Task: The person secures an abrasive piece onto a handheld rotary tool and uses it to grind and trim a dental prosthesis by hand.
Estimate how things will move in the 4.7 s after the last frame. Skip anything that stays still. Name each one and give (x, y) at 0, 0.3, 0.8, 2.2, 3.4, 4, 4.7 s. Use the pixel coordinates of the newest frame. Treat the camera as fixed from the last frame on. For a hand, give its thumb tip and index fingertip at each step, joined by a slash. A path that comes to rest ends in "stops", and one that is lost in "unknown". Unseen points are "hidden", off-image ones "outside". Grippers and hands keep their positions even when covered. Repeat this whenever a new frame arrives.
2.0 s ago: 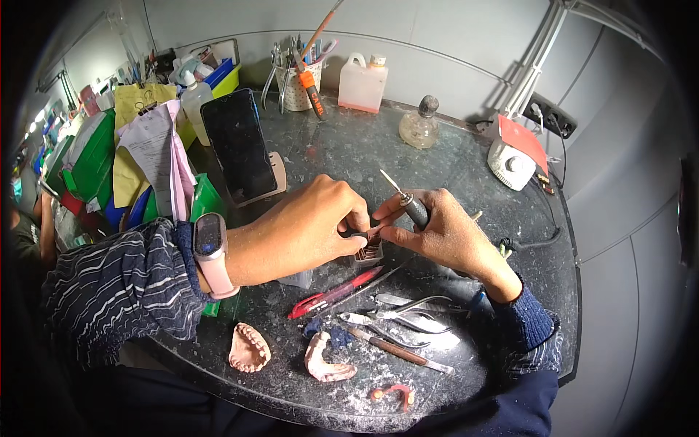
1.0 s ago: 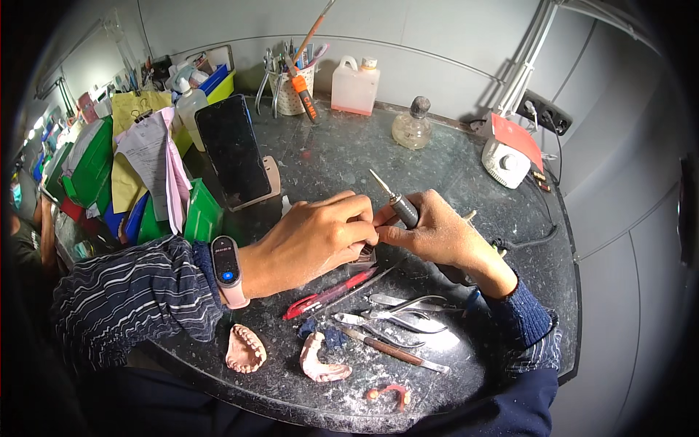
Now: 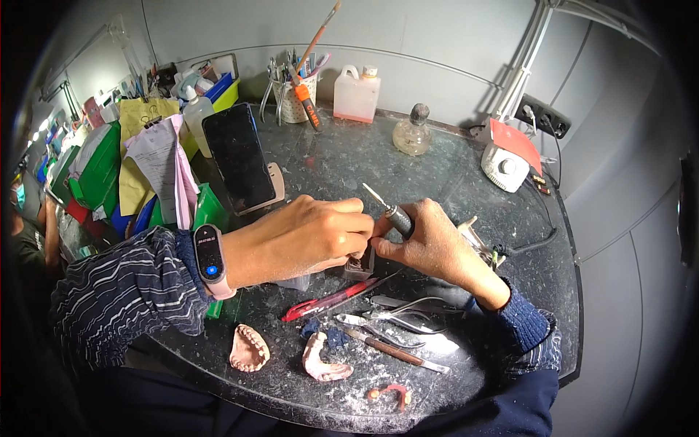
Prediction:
rotary handpiece: (400, 222) (395, 228) (471, 255) (423, 398) (381, 416) (357, 417) (351, 421)
small sandpaper strip: hidden (365, 250) (360, 290) (351, 408) (310, 413) (282, 414) (279, 415)
left hand: (343, 256)/(351, 246) (343, 243)/(354, 236) (341, 298)/(340, 264) (353, 420)/(347, 407) (305, 417)/(314, 406) (279, 413)/(295, 407) (279, 410)/(287, 404)
right hand: (382, 244)/(381, 235) (383, 247)/(381, 237) (396, 289)/(396, 266) (374, 414)/(363, 405) (362, 431)/(375, 382) (366, 421)/(354, 407) (363, 408)/(346, 424)

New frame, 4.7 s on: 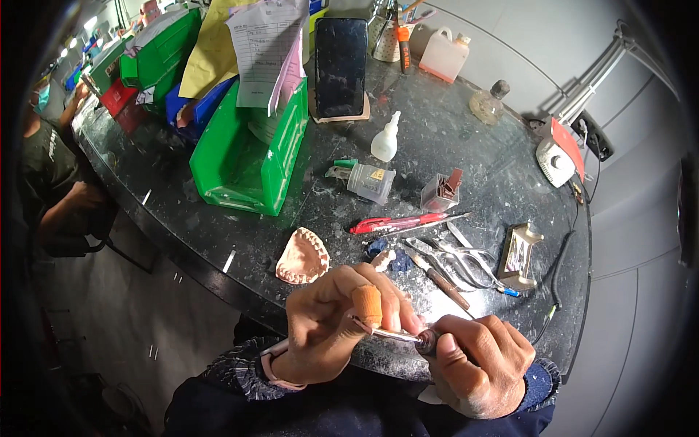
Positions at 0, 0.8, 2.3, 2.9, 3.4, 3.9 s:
rotary handpiece: (431, 343) (425, 336) (590, 183) (558, 160) (553, 269) (497, 315)
small sandpaper strip: (366, 326) (368, 327) (586, 153) (548, 133) (521, 277) hidden
pink partial denture with wire clasps: hidden hidden (408, 296) (378, 280) (442, 290) (454, 325)
left hand: (375, 316)/(375, 313) (369, 335)/(368, 313) (419, 316)/(410, 304) (377, 278)/(371, 257) (430, 293)/(444, 291) (446, 318)/(459, 302)
right hand: (436, 334)/(440, 340) (418, 344)/(440, 328) (576, 190)/(586, 182) (550, 163)/(563, 159) (527, 257)/(555, 247) (464, 329)/(506, 298)

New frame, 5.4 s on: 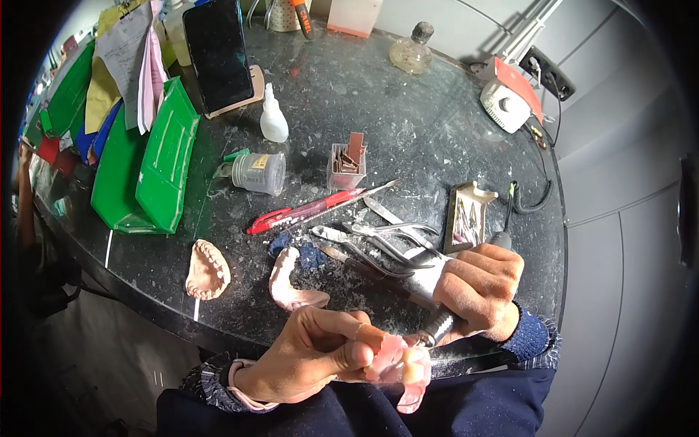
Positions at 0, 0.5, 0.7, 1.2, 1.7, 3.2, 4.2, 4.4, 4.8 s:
rotary handpiece: (443, 320) (443, 323) (441, 325) (442, 322) (443, 323) (433, 332) stops
small sandpaper strip: (386, 374) (380, 376) (378, 379) (381, 375) (386, 372) (375, 374) stops
pink partial denture with wire clasps: (401, 366) (402, 357) (403, 356) (402, 358) (401, 360) (396, 319) (389, 305) stops
left hand: (370, 351)/(382, 341) (360, 348)/(377, 331) (356, 350)/(375, 330) (367, 346)/(376, 336) (366, 342)/(367, 342) (361, 343)/(364, 326) (354, 337)/(359, 318) stops
right hand: (410, 334)/(450, 291) (421, 322)/(453, 290) (418, 320)/(451, 292) (438, 318)/(454, 291) (434, 313)/(456, 292) (434, 312)/(453, 293) (418, 315)/(451, 294) (413, 315)/(450, 294) (422, 310)/(449, 293)

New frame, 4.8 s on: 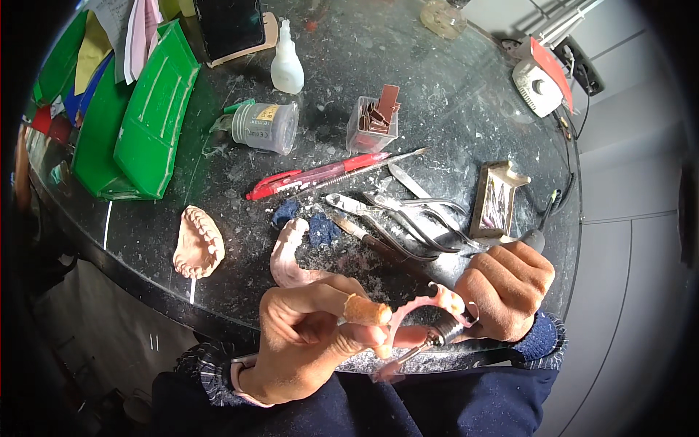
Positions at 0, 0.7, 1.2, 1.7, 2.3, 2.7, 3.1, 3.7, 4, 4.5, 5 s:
rotary handpiece: (450, 326) (451, 334) (480, 331) (480, 318) (536, 215) (548, 102) (560, 85) (464, 295) (466, 299) stops
small sandpaper strip: (386, 373) (387, 383) (423, 387) (414, 358) (485, 178) (466, 225) (438, 280) (396, 344) (401, 351) stops
pink partial denture with wire clasps: (418, 306) (424, 323) (405, 292) (410, 322) (386, 299) (381, 299) (367, 297) (379, 287) (381, 292) (378, 292) (382, 287)
left hand: (375, 339)/(381, 315) (376, 345)/(388, 324) (370, 327)/(376, 304) (391, 338)/(395, 302) (380, 316)/(371, 248) (378, 303)/(377, 246) (367, 312)/(366, 247) (382, 310)/(385, 253) (377, 308)/(384, 255) (379, 309)/(382, 251) (377, 314)/(382, 264)
right hand: (444, 301)/(477, 285) (425, 298)/(476, 294) (416, 308)/(468, 241) (433, 304)/(439, 266) (511, 197)/(522, 161) (548, 103)/(546, 92) (541, 79)/(564, 88) (442, 281)/(479, 258) (448, 288)/(487, 261) (454, 286)/(487, 261) (445, 289)/(483, 263)

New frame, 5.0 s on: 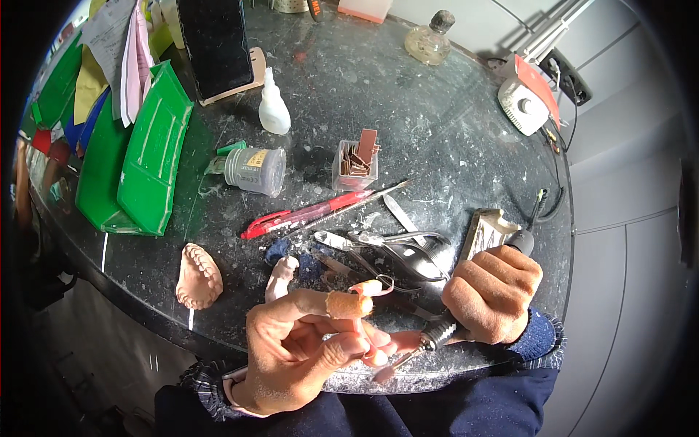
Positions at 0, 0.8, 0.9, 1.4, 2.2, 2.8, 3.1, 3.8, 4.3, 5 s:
rotary handpiece: (443, 328) (446, 324) (448, 325) (446, 324) (444, 326) (441, 328) (446, 323) (441, 342) (442, 345) (445, 347)
small sandpaper strip: (384, 375) (383, 367) (384, 367) (382, 364) (379, 369) (378, 368) (381, 360) (376, 384) (377, 389) (383, 400)
pink partial denture with wire clasps: (363, 320) (352, 314) (352, 315) (350, 316) (354, 317) (351, 317) (351, 318) (364, 320) (369, 325) (380, 344)
left hand: (358, 344)/(362, 300) (364, 338)/(324, 257) (365, 336)/(319, 253) (361, 337)/(318, 255) (363, 340)/(336, 258) (362, 339)/(329, 257) (360, 340)/(329, 255) (368, 341)/(340, 261) (371, 350)/(360, 279) (377, 379)/(387, 314)
right hand: (428, 317)/(463, 292) (439, 314)/(469, 287) (441, 313)/(470, 287) (432, 314)/(470, 285) (439, 313)/(468, 291) (447, 315)/(471, 291) (451, 308)/(471, 288) (456, 323)/(468, 296) (436, 327)/(466, 301) (411, 354)/(461, 309)

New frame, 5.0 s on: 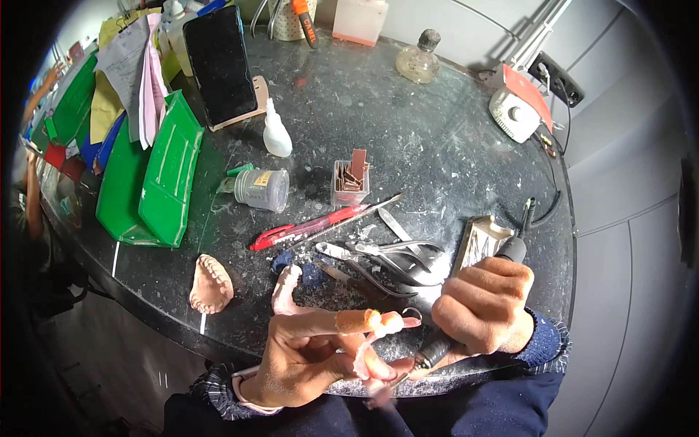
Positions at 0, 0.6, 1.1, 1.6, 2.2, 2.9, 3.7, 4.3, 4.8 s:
rotary handpiece: (439, 346) (440, 347) (432, 344) (427, 352) (457, 333) (424, 322) (423, 311) (414, 325) (424, 323)
small sandpaper strip: (380, 398) (386, 401) (373, 387) (374, 390) (409, 377) (363, 350) (360, 319) (346, 343) (362, 345)
pink partial denture with wire clasps: (374, 341) (382, 347) (378, 348) (380, 356) (370, 348) (371, 319) (364, 316) (367, 322) (373, 327)
left hand: (372, 374)/(379, 312) (371, 376)/(384, 322) (368, 374)/(377, 320) (366, 378)/(375, 320) (361, 373)/(368, 296) (371, 354)/(373, 327) (378, 355)/(374, 337) (373, 356)/(376, 313) (378, 365)/(385, 330)
right hand: (407, 354)/(454, 310) (394, 365)/(457, 315) (386, 369)/(444, 319) (382, 376)/(441, 326) (401, 366)/(410, 295) (390, 367)/(438, 305) (383, 359)/(428, 300) (382, 366)/(433, 309) (389, 374)/(443, 309)

